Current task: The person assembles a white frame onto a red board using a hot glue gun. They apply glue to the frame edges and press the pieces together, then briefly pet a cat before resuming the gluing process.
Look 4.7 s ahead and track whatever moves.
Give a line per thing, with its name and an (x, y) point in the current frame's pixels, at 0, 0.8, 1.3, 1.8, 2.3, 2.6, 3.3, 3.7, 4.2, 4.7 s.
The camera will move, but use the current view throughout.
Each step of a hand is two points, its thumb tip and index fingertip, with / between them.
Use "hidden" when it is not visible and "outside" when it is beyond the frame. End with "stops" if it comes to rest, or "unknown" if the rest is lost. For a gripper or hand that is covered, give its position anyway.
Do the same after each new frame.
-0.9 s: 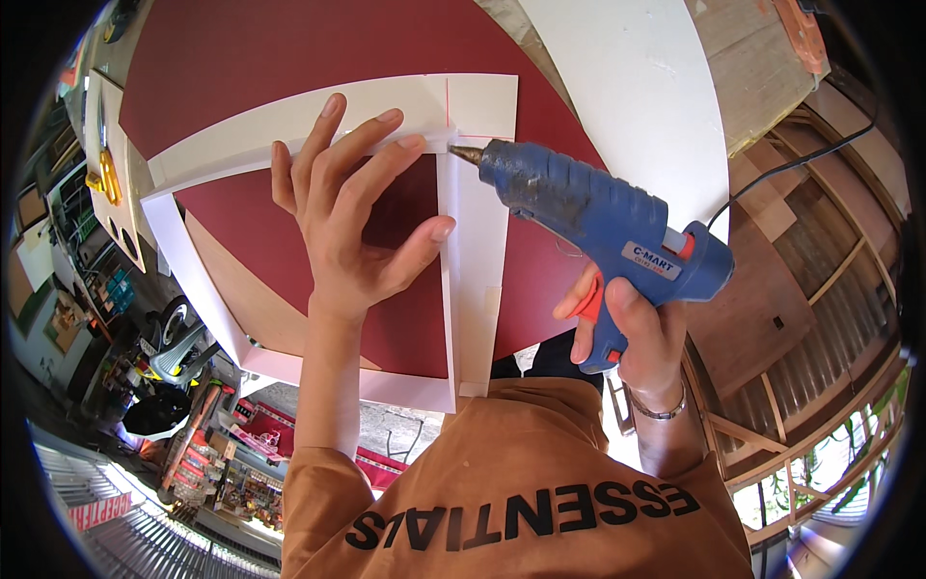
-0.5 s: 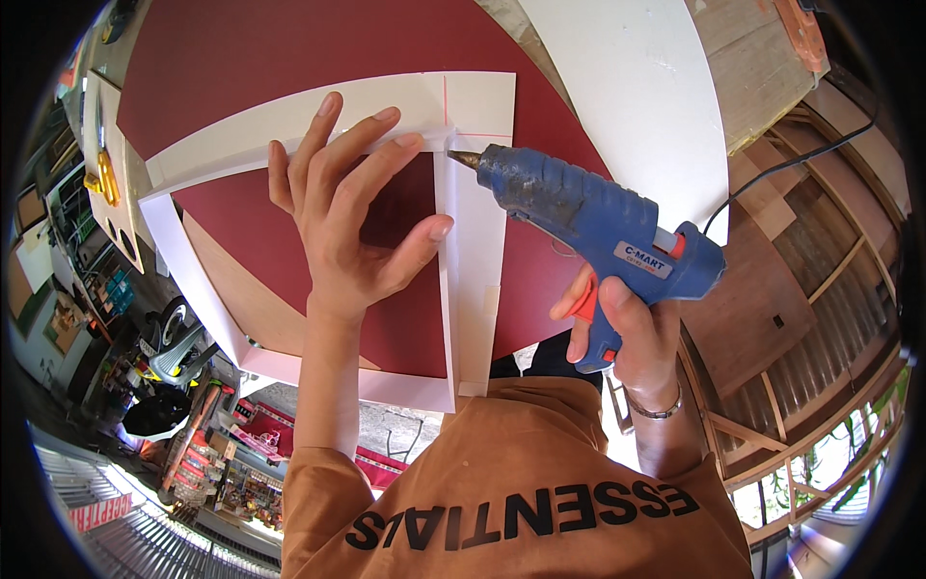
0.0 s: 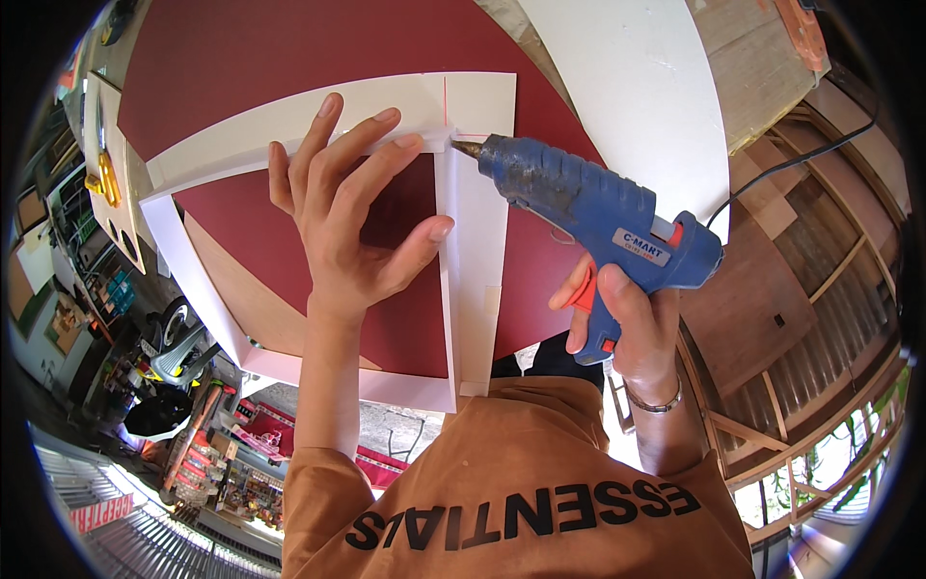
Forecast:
blue hot glue gun: (599, 211) (593, 204) (588, 204) (591, 230) (734, 271) (783, 114) (741, 67) stops
right hand: (597, 266)/(582, 253) (590, 258)/(576, 251) (588, 250)/(572, 248) (566, 279)/(570, 260) (727, 310)/(717, 292) (802, 139)/(749, 122) (647, 235)/(667, 236) (527, 256)/(555, 272) (567, 299)/(578, 283) (543, 262)/(567, 261)

